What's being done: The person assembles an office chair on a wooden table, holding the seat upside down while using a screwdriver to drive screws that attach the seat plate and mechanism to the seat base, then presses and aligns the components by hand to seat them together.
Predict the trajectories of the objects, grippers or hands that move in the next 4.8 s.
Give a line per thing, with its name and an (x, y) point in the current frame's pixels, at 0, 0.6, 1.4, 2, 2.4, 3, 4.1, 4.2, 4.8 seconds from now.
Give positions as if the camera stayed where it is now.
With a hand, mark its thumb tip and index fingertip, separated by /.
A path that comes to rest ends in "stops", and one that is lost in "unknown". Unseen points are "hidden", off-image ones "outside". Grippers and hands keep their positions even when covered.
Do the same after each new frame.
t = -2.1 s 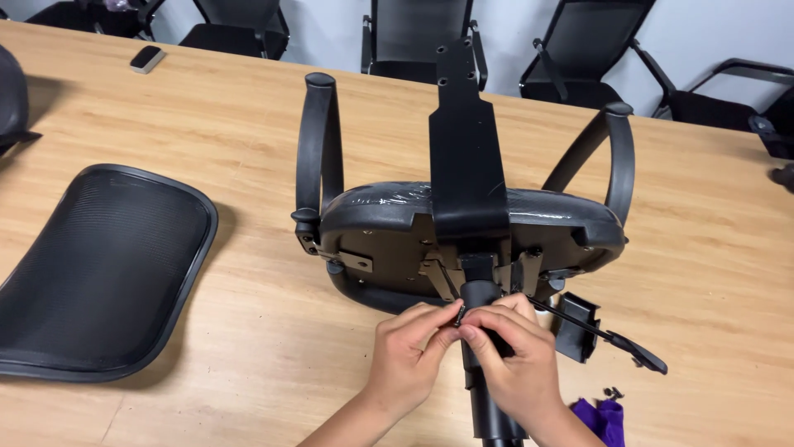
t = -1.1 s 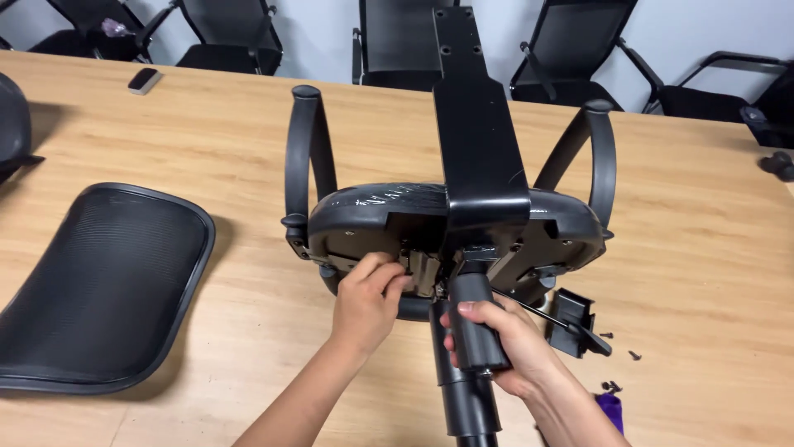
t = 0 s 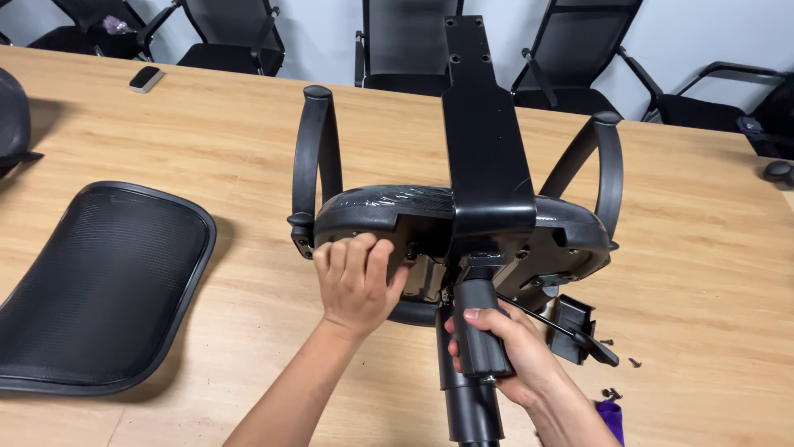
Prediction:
blue and grey screwdriver: (545, 431) (545, 431) (545, 431) (550, 433) (612, 398) (585, 416) (449, 348) stops
left hand: (399, 267)/(388, 241) (406, 263)/(400, 195) stops
right hand: (469, 314)/(459, 308) (473, 306)/(459, 299) (535, 352)/(533, 359) (537, 416)/(530, 383) (595, 374)/(578, 373) outside/(550, 384) (446, 351)/(429, 331) (448, 351)/(439, 334) (454, 354)/(442, 341)

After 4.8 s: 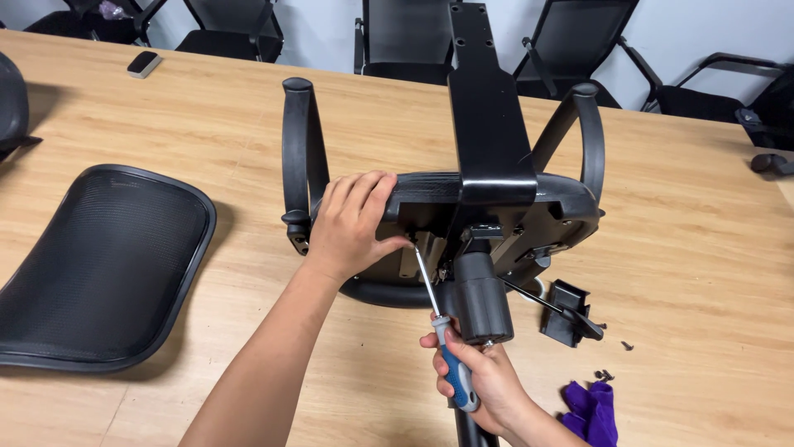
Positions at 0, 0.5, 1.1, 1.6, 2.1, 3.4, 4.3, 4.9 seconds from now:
blue and grey screwdriver: (442, 325) (439, 325) (441, 323) (431, 325) (430, 327) (405, 324) (402, 334) (410, 337)
left hand: (406, 247)/(393, 176) (407, 245)/(393, 177) (408, 246)/(391, 177) (403, 241)/(395, 176) (387, 229)/(362, 177) (329, 168)/(325, 166) (364, 203)/(364, 182) (364, 205)/(363, 182)
right hand: (446, 333)/(435, 321) (446, 331)/(433, 318) (442, 333)/(430, 317) (442, 326)/(421, 316) (448, 317)/(414, 318) (394, 361)/(388, 333) (405, 358)/(402, 346) (411, 360)/(414, 353)

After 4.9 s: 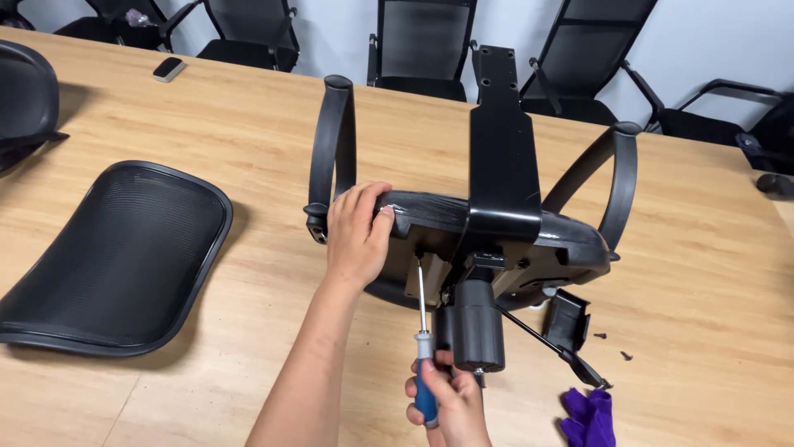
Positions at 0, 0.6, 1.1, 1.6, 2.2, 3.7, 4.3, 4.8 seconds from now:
left hand: (388, 210)/(388, 188) (393, 207)/(390, 182) (366, 220)/(351, 206) (420, 280)/(427, 299) (420, 279)/(431, 297) (435, 347)/(449, 319) (402, 324)/(417, 324) (404, 336)/(424, 354)
right hand: (423, 363)/(425, 356) (432, 347)/(411, 340) (426, 347)/(400, 340) (430, 347)/(411, 341) (550, 223)/(556, 202) (526, 230)/(525, 231) stops

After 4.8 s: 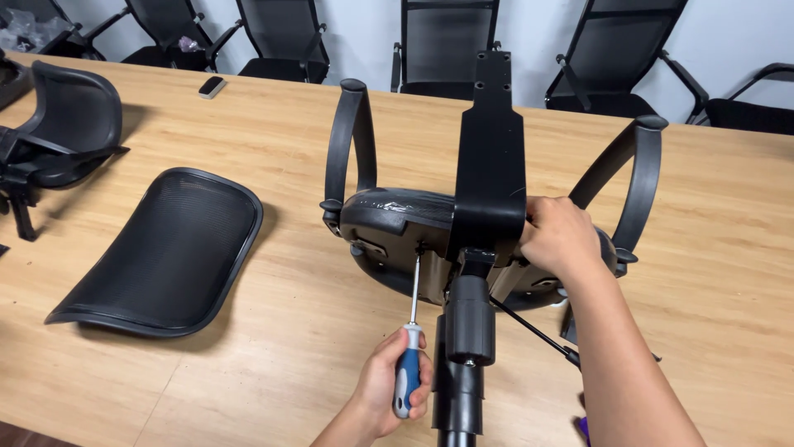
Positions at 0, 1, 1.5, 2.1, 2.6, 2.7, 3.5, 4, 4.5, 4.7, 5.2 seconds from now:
blue and grey screwdriver: (412, 333) (413, 335) (416, 338) (418, 340) (416, 341) (420, 341) (416, 339) (409, 333) (413, 311) stops
left hand: (400, 327)/(419, 345) (403, 342)/(424, 345) (409, 346)/(423, 350) (411, 348)/(425, 355) (418, 340)/(420, 359) (426, 343)/(431, 356) (432, 334)/(428, 356) (428, 303)/(422, 303) (425, 276)/(424, 276) (422, 273)/(423, 273) (419, 272)/(425, 275)
right hand: (519, 222)/(518, 218) (517, 172)/(520, 212) (501, 190)/(514, 232) (521, 192)/(513, 229) (510, 193)/(516, 235) (508, 193)/(519, 236) (506, 186)/(522, 229) (507, 187)/(515, 228) (513, 185)/(518, 225) (511, 185)/(527, 226) (514, 185)/(520, 218)

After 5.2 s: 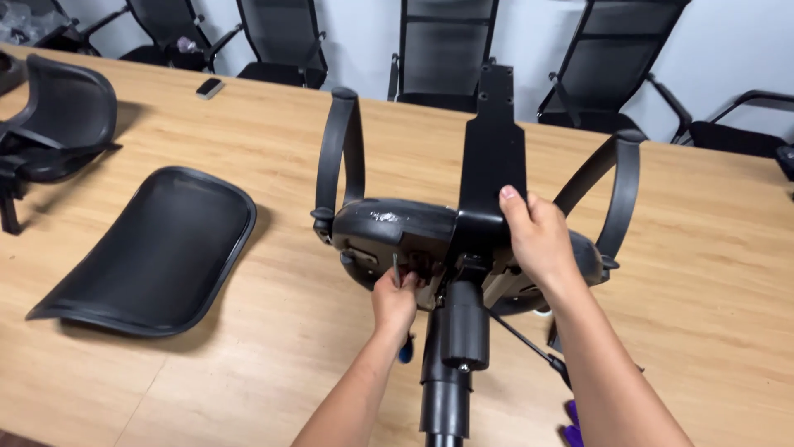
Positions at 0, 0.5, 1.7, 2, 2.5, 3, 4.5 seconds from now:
blue and grey screwdriver: (401, 308) (377, 327) (341, 246) (347, 247) (347, 217) (342, 219) (342, 310)
left hand: (412, 273)/(418, 276) (415, 305)/(401, 313) (409, 266)/(378, 182) (408, 254)/(382, 191) (399, 228)/(389, 195) (409, 226)/(386, 189) (372, 290)/(368, 290)
right hand: (505, 189)/(510, 222) (501, 186)/(510, 222) (546, 189)/(543, 203) (545, 193)/(539, 206) (556, 190)/(541, 205) (522, 179)/(511, 198) unknown

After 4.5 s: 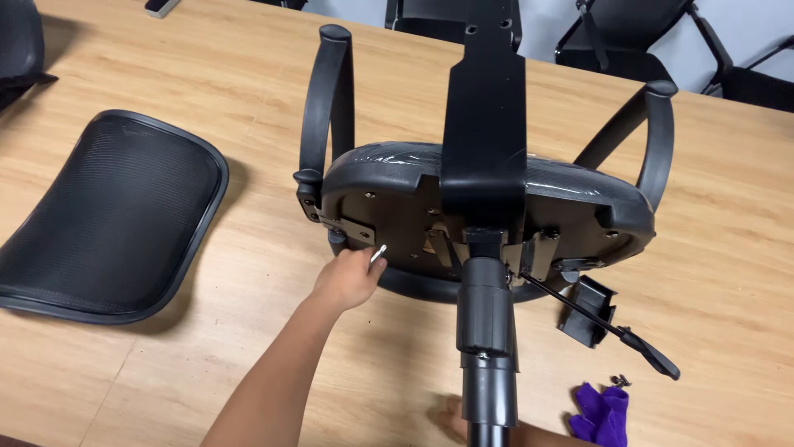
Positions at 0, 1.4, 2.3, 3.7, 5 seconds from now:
blue and grey screwdriver: (350, 281) (449, 376) (446, 372) (435, 380) (431, 386)
left hand: (384, 260)/(379, 259) (516, 303)/(499, 293) (501, 311)/(493, 284) (492, 321)/(477, 279) (490, 321)/(473, 285)

